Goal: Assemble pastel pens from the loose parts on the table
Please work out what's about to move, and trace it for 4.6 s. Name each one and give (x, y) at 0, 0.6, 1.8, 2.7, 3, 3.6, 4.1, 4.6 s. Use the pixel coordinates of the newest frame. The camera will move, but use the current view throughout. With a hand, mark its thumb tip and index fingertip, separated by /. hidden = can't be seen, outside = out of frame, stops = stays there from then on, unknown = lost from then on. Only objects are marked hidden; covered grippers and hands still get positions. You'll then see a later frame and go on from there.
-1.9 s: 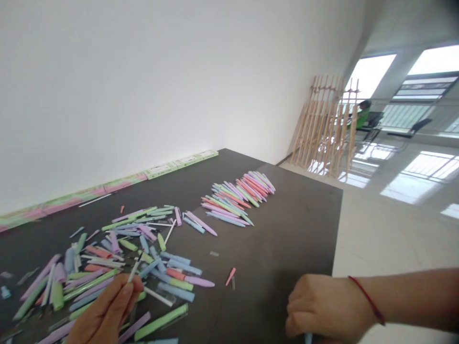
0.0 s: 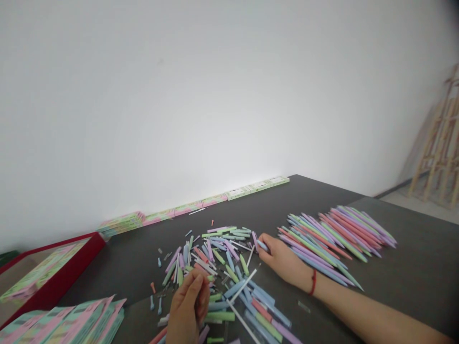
light blue pen barrel: (262, 246) hidden hidden hidden (238, 281) (235, 250) (230, 268) (235, 254)
white ink refill: (244, 323) hidden hidden hidden (247, 313) (224, 265) (220, 276) (228, 285)
light blue pen tip section: hidden hidden hidden hidden hidden (220, 299) (222, 304) (228, 305)
left hand: (207, 274)/(205, 290) (206, 274)/(205, 290) (210, 275)/(211, 289) (213, 277)/(214, 292) (215, 279)/(217, 289) (218, 291)/(226, 293) (222, 283)/(231, 295) (231, 289)/(235, 296)
right hand: (259, 245)/(263, 251) (239, 309)/(236, 305) (242, 315)/(239, 312) (248, 306)/(245, 304) (243, 292)/(245, 298) (229, 258)/(232, 264) (228, 277)/(228, 280) (225, 266)/(230, 269)

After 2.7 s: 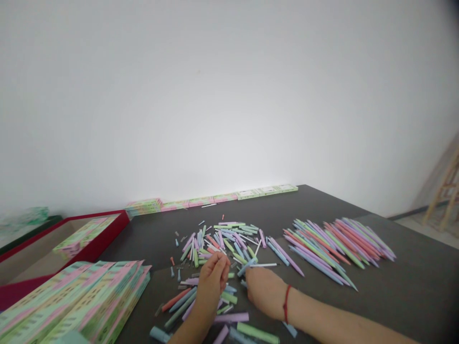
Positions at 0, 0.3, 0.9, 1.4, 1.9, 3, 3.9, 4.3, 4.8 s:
light blue pen barrel: hidden (246, 264) (249, 235) (242, 250) (247, 239) (259, 242) (290, 260) stops
white ink refill: hidden (253, 288) (239, 246) (234, 254) (241, 261) (255, 268) (276, 292) (271, 291) (272, 290)
light blue pen tip section: hidden hidden (232, 274) (234, 277) (239, 277) (221, 290) hidden hidden hidden
left hand: (228, 256)/(226, 269) (229, 257)/(229, 267) (232, 266)/(236, 271) (235, 260)/(241, 272) (243, 265)/(245, 272) (231, 263)/(233, 263) (234, 287)/(240, 285) (223, 291)/(229, 297) (227, 286)/(236, 285)
right hand: (253, 286)/(250, 286) (250, 274)/(251, 278) (244, 240)/(246, 245) (240, 257)/(241, 259) (239, 248)/(243, 250) (256, 250)/(257, 254) (281, 264)/(280, 271) stops

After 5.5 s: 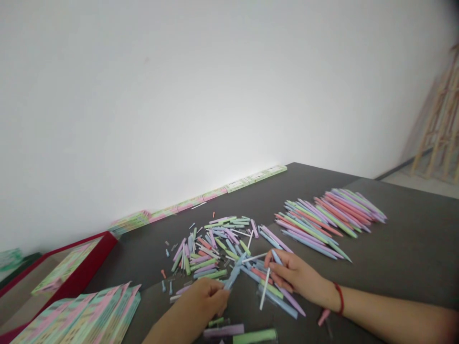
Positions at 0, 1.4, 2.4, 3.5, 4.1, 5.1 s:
light blue pen barrel: (277, 259) hidden (279, 267) (273, 274) (273, 269) (257, 265)
white ink refill: (265, 289) (252, 308) stops
light blue pen tube: (232, 278) (257, 274) (267, 283) (262, 301) (257, 282) hidden
left hand: (228, 290)/(219, 313) (239, 299)/(239, 280) (229, 305)/(234, 303) (241, 296)/(246, 298) (243, 287)/(239, 301) (238, 289)/(239, 289)
right hand: (266, 264)/(268, 271) (273, 276)/(283, 285) (271, 274)/(268, 276) (264, 286)/(262, 287) (265, 277)/(260, 275) (256, 277)/(250, 285)

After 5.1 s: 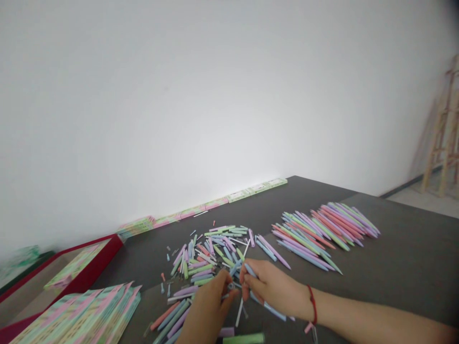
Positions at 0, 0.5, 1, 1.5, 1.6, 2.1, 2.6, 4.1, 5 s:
light blue pen barrel: (250, 270) (242, 285) (249, 268) hidden hidden hidden hidden (252, 263) (250, 267)
white ink refill: (240, 312) (240, 312) (238, 294) (206, 275) (205, 275) (199, 272) (203, 274) (232, 290) (236, 305)
left hand: (232, 294)/(233, 294) (230, 276)/(230, 279) (228, 301)/(233, 300) (206, 277)/(204, 282) (203, 280)/(202, 283) (202, 275)/(201, 279) (203, 278)/(204, 280) (223, 291)/(227, 288) (224, 287)/(228, 283)
right hand: (248, 281)/(243, 288) (240, 291)/(237, 293) (244, 275)/(246, 281) (244, 287)/(243, 288) (244, 288)/(243, 289) (244, 290)/(241, 291) (243, 291)/(242, 293) (249, 267)/(254, 278) (243, 276)/(242, 280)

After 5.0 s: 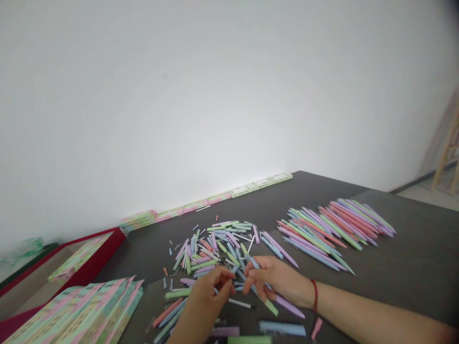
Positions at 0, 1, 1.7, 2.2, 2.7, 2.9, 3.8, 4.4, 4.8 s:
light blue pen barrel: (255, 265) (261, 265) (260, 262) (260, 260) (257, 268) (257, 272) (268, 264) (266, 255) (265, 258)
light blue pen tube: hidden hidden (245, 281) (241, 272) (254, 296) (252, 299) (247, 278) (250, 275) (250, 279)
left hand: (228, 284)/(232, 281) (219, 307)/(225, 308) (233, 281)/(233, 290) (232, 276)/(231, 289) (231, 290)/(234, 294) (229, 285)/(231, 288) (234, 283)/(239, 288) (226, 296)/(235, 295) (231, 297)/(235, 296)
right hand: (248, 275)/(247, 278) (257, 269)/(259, 262) (253, 288)/(245, 283) (246, 263)/(245, 267) (251, 273)/(252, 280) (249, 277)/(247, 279) (249, 268)/(246, 270) (250, 257)/(253, 266) (249, 262)/(250, 268)

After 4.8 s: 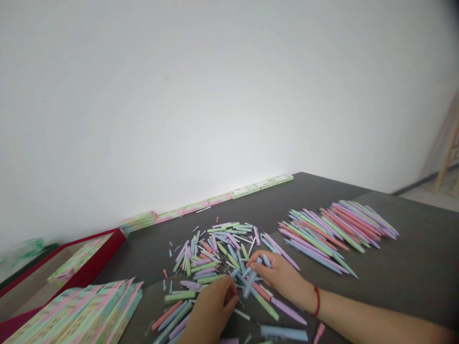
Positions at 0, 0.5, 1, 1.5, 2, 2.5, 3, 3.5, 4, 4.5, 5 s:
light blue pen barrel: (266, 260) (270, 251) (269, 254) (266, 261) (269, 272) (269, 274) (267, 280) (267, 278) (265, 281) (267, 280) (264, 277)
light blue pen tube: (250, 282) (252, 271) (252, 275) (247, 286) (246, 282) (246, 283) (257, 275) (247, 288) (247, 304) (246, 297) (243, 302)
small blue pen plunger: hidden hidden hidden hidden hidden (240, 277) (243, 279) (241, 281) (242, 285) (239, 286) (238, 284)
left hand: (231, 300)/(236, 299) (217, 291)/(222, 296) (239, 338)/(246, 337) (236, 293)/(236, 297) (235, 283)/(236, 289) (234, 280)/(235, 285) (236, 281)/(237, 287) (240, 288)/(239, 288) (237, 290)/(241, 296) (239, 292)/(238, 288) (238, 289)/(238, 282)
right hand: (249, 264)/(251, 270) (255, 251)/(257, 259) (253, 255)/(255, 263) (248, 264)/(250, 270) (249, 275)/(249, 278) (250, 275)/(249, 279) (250, 284)/(247, 283) (248, 282)/(248, 285) (245, 286)/(249, 291) (246, 288)/(248, 291) (242, 282)/(246, 287)

